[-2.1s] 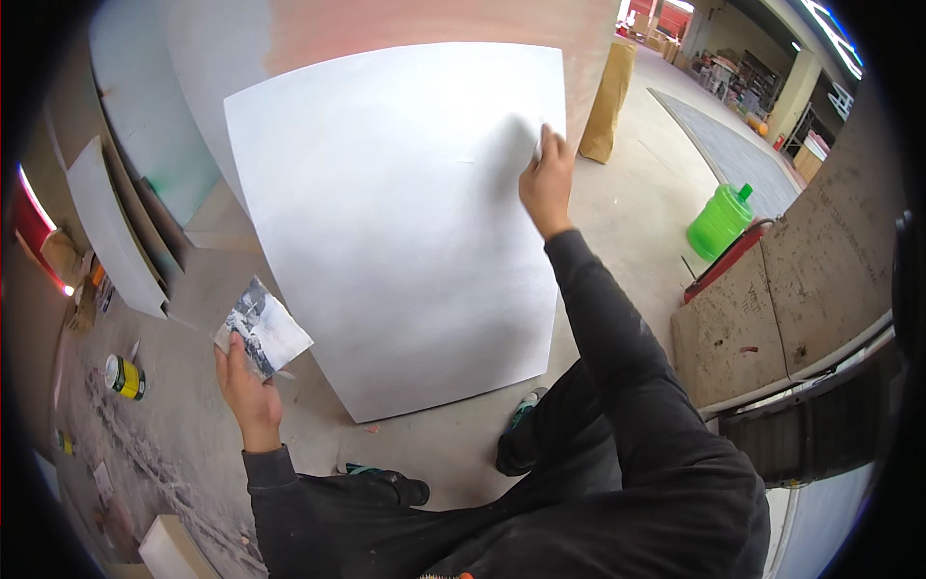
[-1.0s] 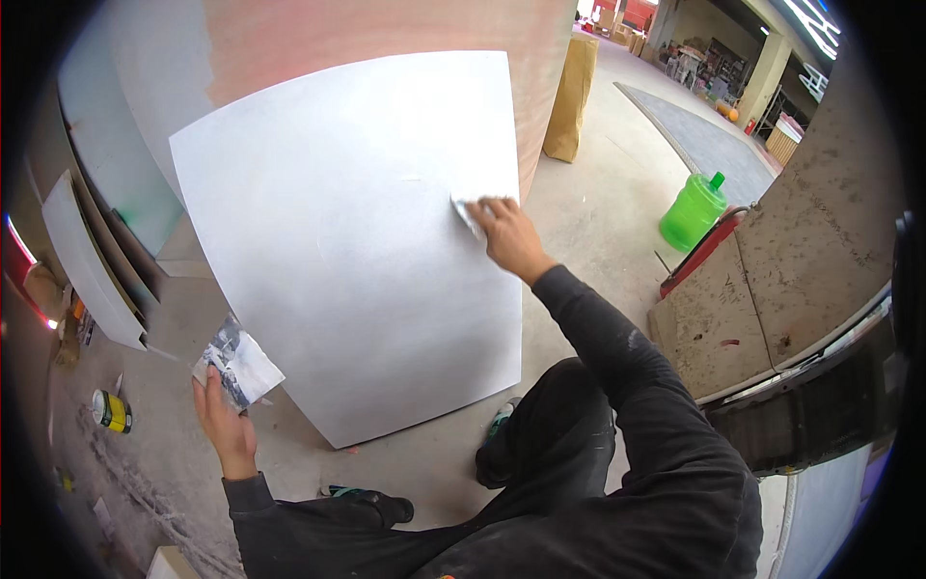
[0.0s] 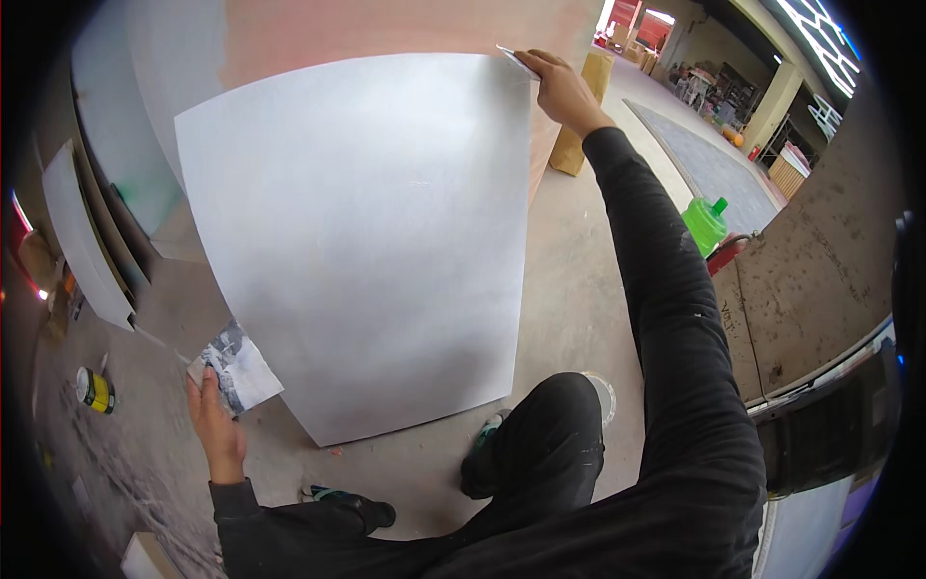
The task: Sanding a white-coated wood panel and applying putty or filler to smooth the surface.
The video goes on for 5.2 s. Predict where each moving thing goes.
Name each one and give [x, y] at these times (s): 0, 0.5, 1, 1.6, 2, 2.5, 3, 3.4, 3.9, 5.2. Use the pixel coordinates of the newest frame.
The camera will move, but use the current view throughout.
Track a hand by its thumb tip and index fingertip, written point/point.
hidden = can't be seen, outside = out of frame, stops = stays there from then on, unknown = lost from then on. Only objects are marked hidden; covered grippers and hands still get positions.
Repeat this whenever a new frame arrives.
small metal putty blade: [519, 64] [466, 250] [501, 74] [496, 71] [490, 149] [466, 223] [471, 232] [484, 157] [328, 298] [425, 172]
right hand: [543, 80]/[515, 58] [498, 247]/[469, 230] [517, 98]/[502, 64] [526, 81]/[500, 60] [519, 161]/[493, 140] [497, 242]/[476, 212] [488, 246]/[485, 217] [481, 172]/[490, 150] [337, 315]/[322, 287] [425, 199]/[435, 169]

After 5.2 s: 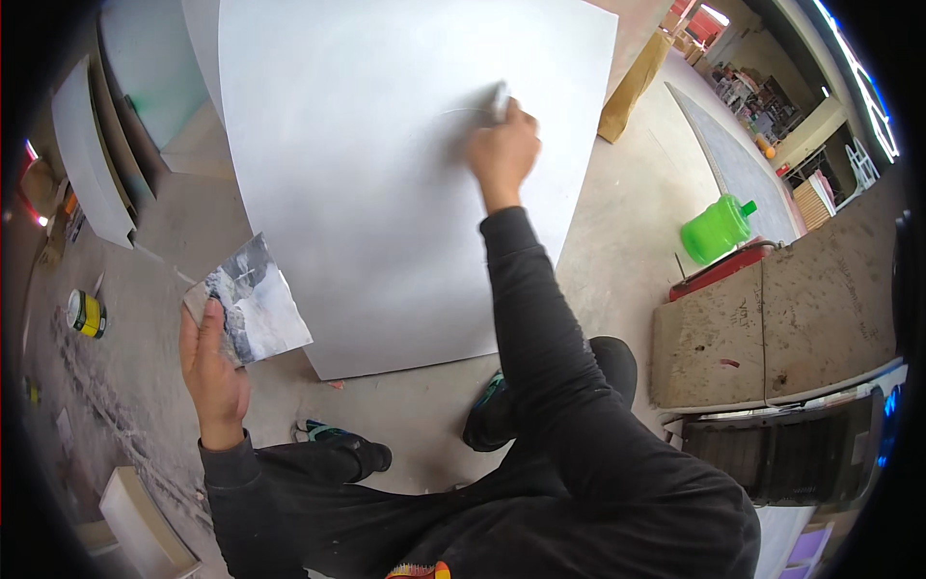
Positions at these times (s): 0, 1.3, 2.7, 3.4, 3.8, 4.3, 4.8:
wide putty-smeared metal scraper: [252, 303] [263, 289] [327, 299] [265, 288] [256, 298] [258, 297] [268, 290]
small metal putty blade: [499, 104] [569, 224] [403, 324] [473, 250] [578, 185] [393, 226] [491, 135]
left hand: [208, 301]/[213, 271] [218, 289]/[223, 258] [291, 294]/[302, 276] [230, 291]/[238, 274] [216, 302]/[220, 280] [214, 299]/[218, 273] [224, 291]/[230, 263]
right hand: [495, 131]/[510, 103] [550, 229]/[558, 215] [410, 339]/[378, 311] [480, 261]/[475, 233] [575, 193]/[575, 180] [396, 245]/[390, 208] [486, 167]/[503, 134]

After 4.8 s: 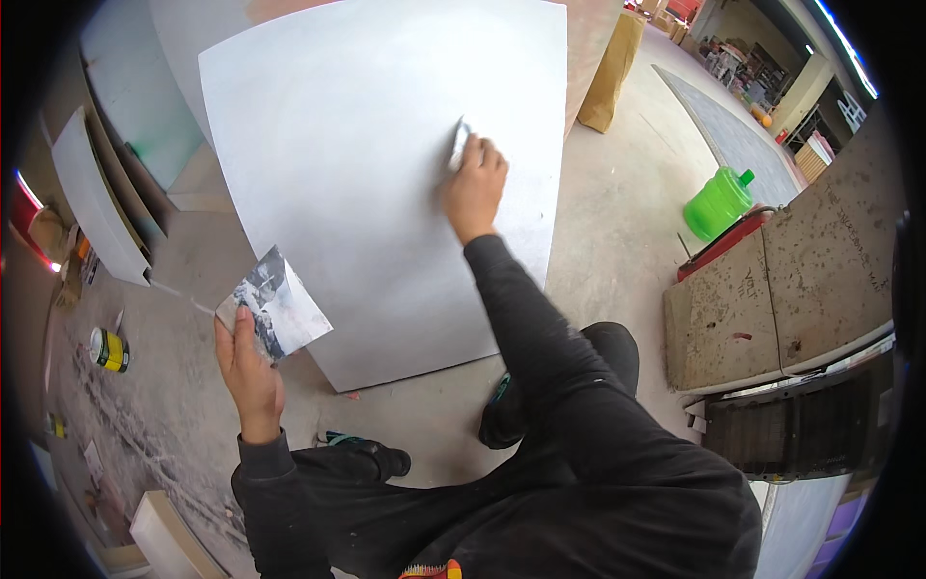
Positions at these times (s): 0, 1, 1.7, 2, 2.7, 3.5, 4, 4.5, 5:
wide putty-smeared metal scraper: [275, 307] [278, 312] [309, 323] [217, 312] [208, 312] [295, 310] [262, 316] [173, 319] [174, 318]
small metal putty blade: [460, 145] [429, 164] [325, 306] [320, 269] [283, 195] [320, 278] [317, 261] [284, 235] [285, 254]
left hand: [237, 310]/[240, 287] [240, 317]/[241, 291] [286, 322]/[297, 309] [200, 327]/[206, 312] [178, 329]/[186, 308] [270, 313]/[280, 295] [235, 313]/[238, 298] [149, 337]/[149, 322] [152, 332]/[154, 316]
right hand: [461, 175]/[471, 141] [437, 190]/[444, 157] [341, 322]/[317, 289] [359, 272]/[323, 249] [278, 219]/[269, 198] [332, 299]/[316, 266] [354, 276]/[308, 253] [296, 261]/[270, 243] [287, 267]/[274, 252]

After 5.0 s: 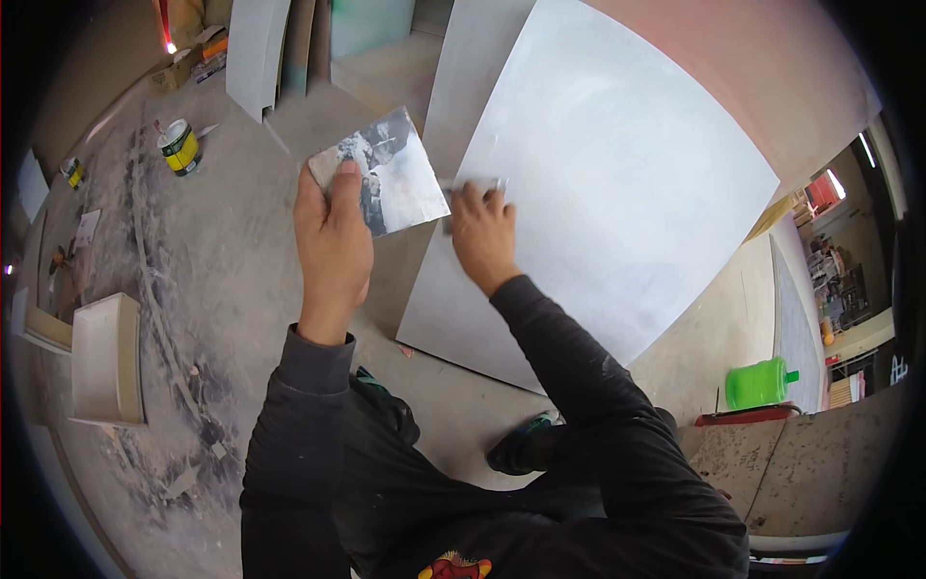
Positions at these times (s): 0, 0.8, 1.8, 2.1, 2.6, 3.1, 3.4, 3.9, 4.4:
wide putty-smeared metal scraper: [383, 174] [387, 173] [392, 176] [394, 175] [472, 254] [502, 243] [456, 206] [408, 180] [413, 184]
small metal putty blade: [475, 200] [512, 156] [490, 159] [470, 266] [542, 261] [554, 285] [511, 302] [552, 182] [527, 240]
left hand: [347, 165]/[355, 152] [351, 163]/[358, 150] [356, 164]/[367, 151] [353, 167]/[365, 156] [468, 245]/[468, 227] [491, 237]/[487, 219] [444, 207]/[435, 188] [395, 176]/[383, 161] [400, 179]/[388, 164]
right hand: [468, 211]/[465, 189] [503, 177]/[504, 153] [479, 188]/[486, 172] [456, 280]/[462, 264] [537, 277]/[545, 236] [561, 307]/[556, 273] [544, 310]/[512, 276] [545, 204]/[540, 170] [522, 252]/[520, 226]

